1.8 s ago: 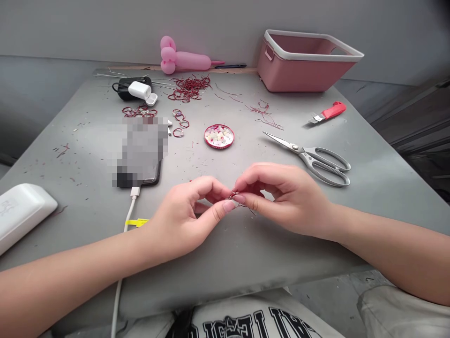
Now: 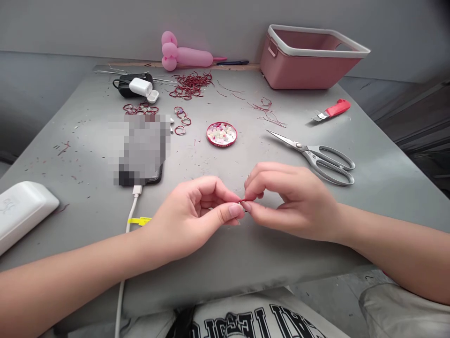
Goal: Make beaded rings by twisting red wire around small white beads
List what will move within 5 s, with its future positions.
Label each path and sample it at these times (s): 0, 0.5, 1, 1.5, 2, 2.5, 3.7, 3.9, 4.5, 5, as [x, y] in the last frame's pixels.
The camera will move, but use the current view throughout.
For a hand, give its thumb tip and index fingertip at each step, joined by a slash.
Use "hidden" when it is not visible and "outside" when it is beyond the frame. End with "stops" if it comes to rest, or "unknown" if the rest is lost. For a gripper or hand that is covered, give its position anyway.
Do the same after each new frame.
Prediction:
red wire ring with bead: [241, 202] [240, 200] [240, 206] [240, 198] [242, 203] [236, 196] [238, 205] [243, 195] [246, 220] [239, 203]
left hand: [246, 207]/[238, 210] [239, 203]/[239, 207] [238, 206]/[239, 212] [240, 192]/[232, 198] [240, 189]/[235, 197] [238, 201]/[236, 207] [248, 197]/[240, 197] [239, 193]/[237, 186] [240, 220]/[245, 238] [243, 218]/[232, 213]
right hand: [248, 203]/[254, 211] [241, 203]/[245, 216] [241, 211]/[247, 207] [244, 184]/[239, 196] [246, 198]/[242, 198] [251, 198]/[245, 208] [254, 199]/[241, 208] [252, 196]/[247, 208] [248, 219]/[259, 231] [250, 202]/[244, 214]

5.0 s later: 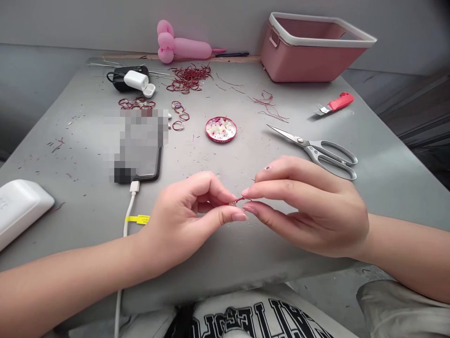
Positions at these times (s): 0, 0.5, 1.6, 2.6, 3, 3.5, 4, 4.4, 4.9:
red wire ring with bead: [239, 201] [244, 211] [244, 208] [237, 210] [239, 203] [239, 205] [240, 181] [238, 192] [233, 194]
left hand: [243, 215]/[231, 210] [243, 213]/[231, 219] [235, 210]/[232, 216] [229, 203]/[233, 208] [232, 206]/[234, 207] [234, 206]/[232, 210] [255, 191]/[234, 187] [233, 193]/[232, 197] [222, 191]/[237, 194]
right hand: [251, 200]/[244, 212] [243, 211]/[253, 223] [255, 198]/[252, 214] [242, 202]/[246, 213] [250, 199]/[243, 206] [240, 208]/[242, 211] [249, 183]/[245, 188] [241, 180]/[244, 190] [229, 185]/[238, 192]

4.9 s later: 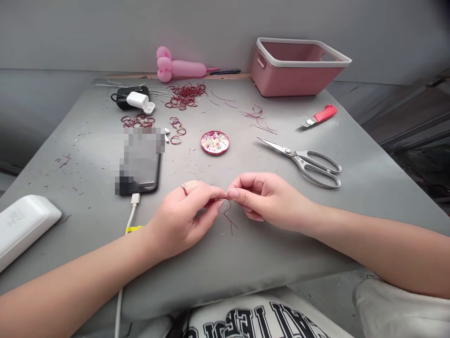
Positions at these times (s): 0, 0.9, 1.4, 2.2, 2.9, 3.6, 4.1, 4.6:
red wire ring with bead: [224, 205] [220, 200] [227, 208] [230, 209] [234, 227] [232, 212] [228, 202] [231, 213]
left hand: [215, 202]/[227, 204] [216, 205]/[220, 205] [216, 211]/[225, 215] [225, 219]/[229, 216] [218, 222]/[236, 235] [227, 220]/[230, 216] [220, 206]/[221, 204] [221, 214]/[229, 213]
right hand: [220, 196]/[230, 202] [236, 211]/[229, 219] [228, 215]/[231, 214] [230, 210]/[232, 214] [236, 226]/[233, 238] [233, 205]/[239, 211] [234, 192]/[228, 203] [229, 200]/[235, 218]

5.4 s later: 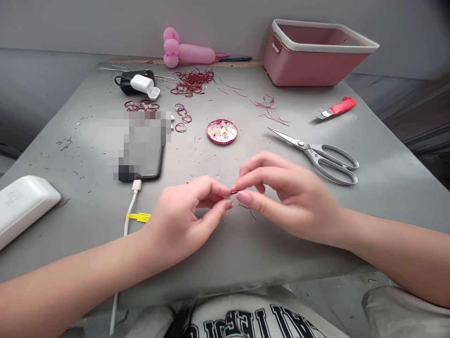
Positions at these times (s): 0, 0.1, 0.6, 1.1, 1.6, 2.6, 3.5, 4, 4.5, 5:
red wire ring with bead: [236, 196] [235, 197] [236, 205] [236, 201] [241, 204] [244, 210] [242, 202] [242, 206] [247, 212] [240, 210]
left hand: [226, 202]/[231, 200] [222, 201]/[228, 200] [227, 207]/[234, 208] [226, 203]/[236, 201] [227, 210]/[241, 212] [230, 213]/[240, 216] [231, 212]/[239, 207] [229, 210]/[239, 205] [235, 209]/[245, 206] [232, 212]/[241, 213]
right hand: [240, 192]/[238, 197] [236, 186]/[239, 203] [241, 198]/[248, 208] [242, 200]/[240, 202] [239, 207]/[238, 215] [240, 207]/[246, 214] [239, 196]/[254, 217] [241, 199]/[242, 212] [251, 206]/[248, 216] [242, 206]/[252, 211]

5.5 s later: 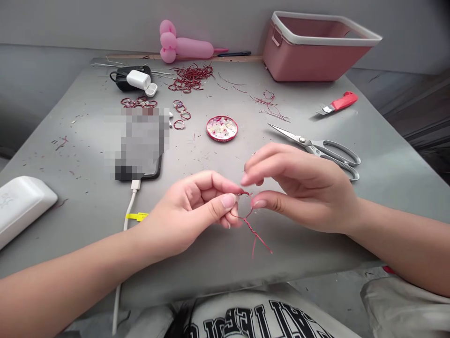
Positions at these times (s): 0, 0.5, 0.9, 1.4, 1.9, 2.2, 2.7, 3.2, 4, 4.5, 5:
red wire ring with bead: [244, 205] [242, 205] [245, 212] [240, 194] [239, 200] [240, 201] [244, 209] [244, 209] [244, 205] [245, 202] [237, 183]
left hand: [243, 201]/[241, 201] [235, 212]/[239, 214] [245, 206]/[242, 213] [238, 193]/[235, 201] [226, 207]/[248, 216] [237, 208]/[241, 226] [238, 213]/[241, 235] [237, 214]/[234, 241] [244, 210]/[246, 229] [246, 212]/[249, 215] [240, 194]/[235, 190]
right hand: [252, 201]/[248, 196] [252, 203]/[251, 215] [248, 207]/[250, 217] [245, 205]/[239, 196] [259, 191]/[248, 201] [256, 203]/[258, 217] [255, 206]/[265, 230] [255, 211]/[260, 226] [255, 201]/[256, 212] [247, 196]/[251, 206] [319, 146]/[332, 145]

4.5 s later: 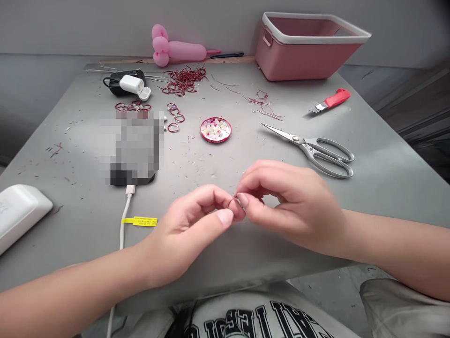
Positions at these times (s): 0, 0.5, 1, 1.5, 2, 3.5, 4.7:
red wire ring with bead: [236, 204] [229, 185] [227, 183] [215, 176] [213, 181] [212, 176] [214, 179]
silver scissors: [303, 142] [303, 142] [300, 139] [264, 160] [278, 170] [264, 176] [262, 180]
left hand: [237, 214]/[241, 216] [231, 196]/[227, 191] [224, 187]/[223, 183] [221, 183]/[211, 180] [215, 184]/[210, 185] [218, 179]/[207, 167] [227, 190]/[216, 182]
right hand: [239, 197]/[243, 207] [310, 145]/[324, 143] [319, 152]/[326, 142] [262, 188]/[283, 172] [279, 204]/[281, 186] [267, 193]/[289, 189] [268, 189]/[290, 185]

